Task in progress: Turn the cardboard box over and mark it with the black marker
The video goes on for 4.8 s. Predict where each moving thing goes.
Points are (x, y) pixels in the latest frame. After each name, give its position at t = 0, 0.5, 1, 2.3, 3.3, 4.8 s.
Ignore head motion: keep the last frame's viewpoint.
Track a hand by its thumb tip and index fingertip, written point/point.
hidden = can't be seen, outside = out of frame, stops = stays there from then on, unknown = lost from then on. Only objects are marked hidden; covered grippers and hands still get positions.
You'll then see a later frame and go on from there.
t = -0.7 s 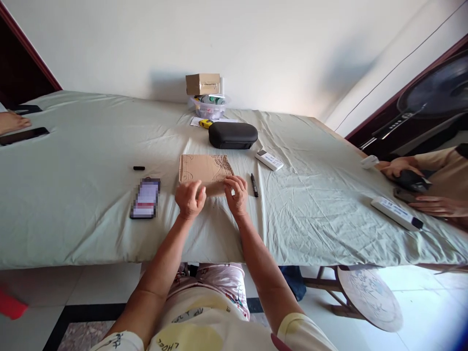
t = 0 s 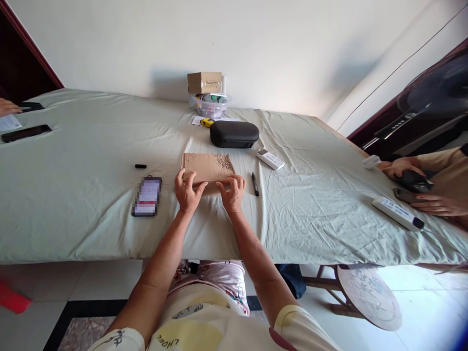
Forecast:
left hand: (206, 182)/(195, 174) (197, 180)/(195, 172) (211, 188)/(209, 178) (195, 179)/(194, 177) (205, 187)/(189, 175) (213, 190)/(186, 170)
right hand: (218, 181)/(223, 182) (234, 182)/(231, 180) (216, 188)/(212, 186) (226, 187)/(227, 186) (216, 189)/(225, 191) (213, 193)/(218, 197)

